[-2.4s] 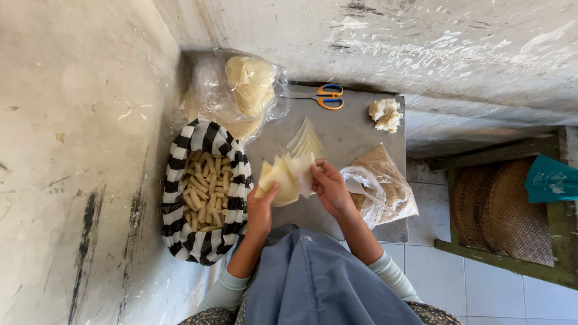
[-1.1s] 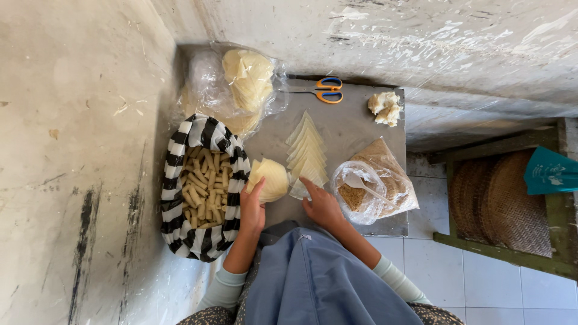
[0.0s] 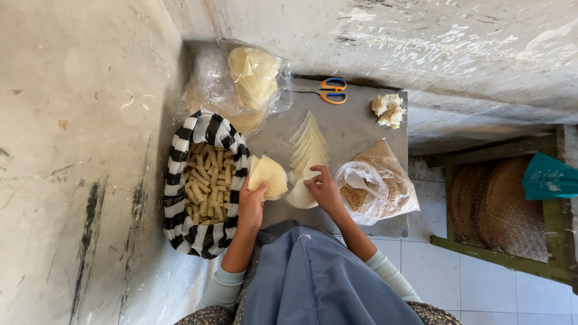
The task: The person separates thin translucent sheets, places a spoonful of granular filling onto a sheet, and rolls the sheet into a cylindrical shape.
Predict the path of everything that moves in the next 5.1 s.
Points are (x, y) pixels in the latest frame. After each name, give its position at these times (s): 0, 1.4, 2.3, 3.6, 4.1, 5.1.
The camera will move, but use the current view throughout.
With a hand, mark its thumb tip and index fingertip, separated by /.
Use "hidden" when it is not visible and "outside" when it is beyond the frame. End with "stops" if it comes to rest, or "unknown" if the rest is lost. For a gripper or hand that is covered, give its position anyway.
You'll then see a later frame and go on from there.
stack of pale yellow triangular sheets: (268, 177) (287, 184) (289, 186) (266, 185) (271, 184) (275, 183)
thin translucent triangular sheet: hidden hidden (292, 191) (310, 191) (311, 191) (308, 207)
left hand: (265, 183)/(263, 170) (280, 186)/(283, 174) (262, 184)/(281, 170) (261, 187)/(262, 175) (264, 186)/(266, 174) (268, 184)/(270, 173)
right hand: (307, 182)/(313, 170) (303, 176)/(303, 171) (287, 201)/(291, 191) (315, 207)/(305, 192) (311, 211)/(304, 198) (314, 187)/(315, 184)

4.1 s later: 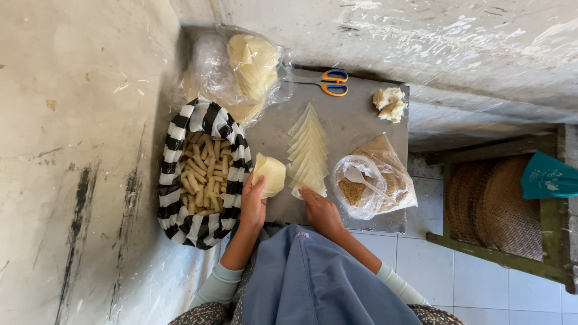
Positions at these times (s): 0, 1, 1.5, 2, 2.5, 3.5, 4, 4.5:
stack of pale yellow triangular sheets: (269, 175) (273, 174) (283, 176) (288, 176) (291, 173) (287, 177) (288, 181) (291, 183)
thin translucent triangular sheet: (309, 182) (305, 198) (305, 198) (305, 198) (305, 198) (305, 198) (305, 198) hidden
thin translucent triangular sheet: hidden hidden (285, 177) (288, 177) (292, 175) (305, 180) (312, 179) (298, 187)
left hand: (262, 177)/(264, 165) (266, 175)/(268, 164) (271, 177)/(276, 166) (272, 176)/(279, 162) (268, 171)/(283, 157) (284, 179)/(288, 166) stops
right hand: (309, 204)/(302, 191) (312, 180)/(313, 176) (293, 187)/(294, 180) (287, 193)/(288, 187) (288, 190)/(292, 182) (316, 174)/(311, 173) (322, 173)/(318, 165) (304, 186)/(305, 182)

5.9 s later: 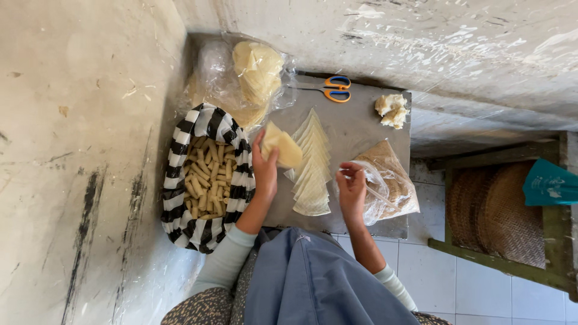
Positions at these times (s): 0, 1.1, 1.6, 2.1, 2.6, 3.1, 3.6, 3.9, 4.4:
stack of pale yellow triangular sheets: (281, 147) (277, 130) stops
left hand: (276, 151)/(264, 133) (289, 170)/(284, 151) (285, 173)/(281, 156) (312, 188)/(294, 155) stops
right hand: (339, 172)/(344, 165) (420, 133)/(405, 107) (431, 129)/(425, 99) (346, 170)/(331, 159) (333, 193)/(319, 172) (340, 180)/(315, 171) (336, 174)/(306, 172) (336, 162)/(305, 161) (337, 147)/(306, 146)

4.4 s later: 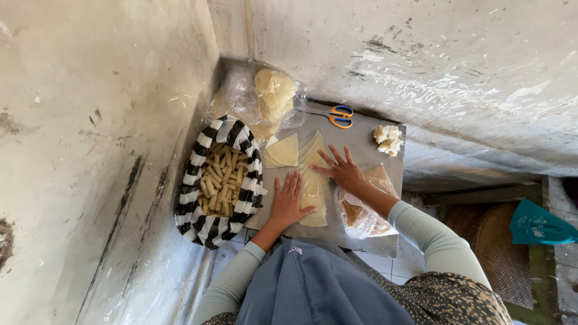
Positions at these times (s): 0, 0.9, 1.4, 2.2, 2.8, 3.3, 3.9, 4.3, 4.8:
right hand: (338, 171)/(310, 167) (343, 158)/(326, 140) (339, 203)/(314, 193) (345, 170)/(318, 156) (414, 163)/(414, 141) (409, 167)/(400, 140) (357, 185)/(333, 167) (332, 203)/(307, 195) (337, 183)/(310, 175)

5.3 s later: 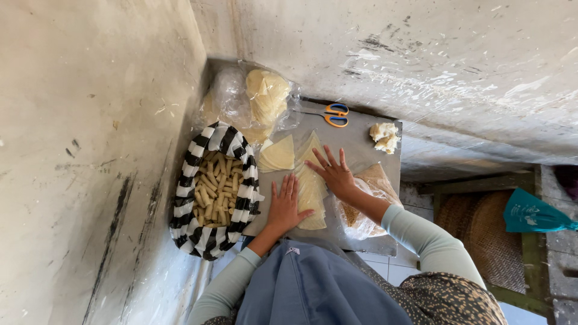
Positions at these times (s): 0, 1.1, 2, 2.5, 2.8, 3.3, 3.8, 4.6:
left hand: (314, 211)/(294, 177) (303, 174)/(301, 154) stops
right hand: (329, 175)/(305, 161) (338, 147)/(311, 142) (337, 162)/(318, 144) (336, 154)/(320, 137) (333, 166)/(319, 140) (339, 160)/(316, 144) (335, 155)/(313, 140) (328, 162)/(306, 148)

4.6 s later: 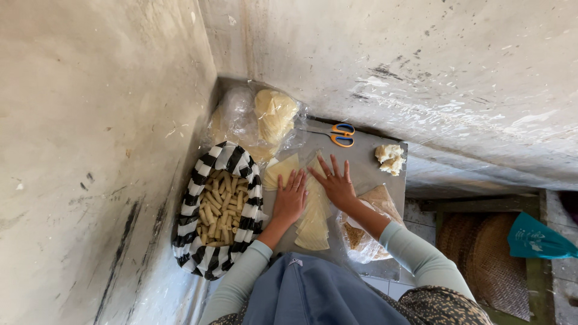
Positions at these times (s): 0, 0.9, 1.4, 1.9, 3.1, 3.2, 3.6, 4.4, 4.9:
left hand: (306, 192)/(304, 173) (309, 194)/(304, 174) (309, 194)/(303, 175) (307, 197)/(304, 176) (301, 220)/(299, 198) (301, 221)/(299, 198) (305, 228)/(299, 199) stops
right hand: (331, 181)/(310, 166) (334, 191)/(318, 171) (334, 200)/(322, 178) (332, 207)/(322, 186) (327, 233)/(319, 212) (329, 233)/(322, 212) (321, 239)/(310, 219) (331, 230)/(320, 215) (431, 173)/(408, 180)

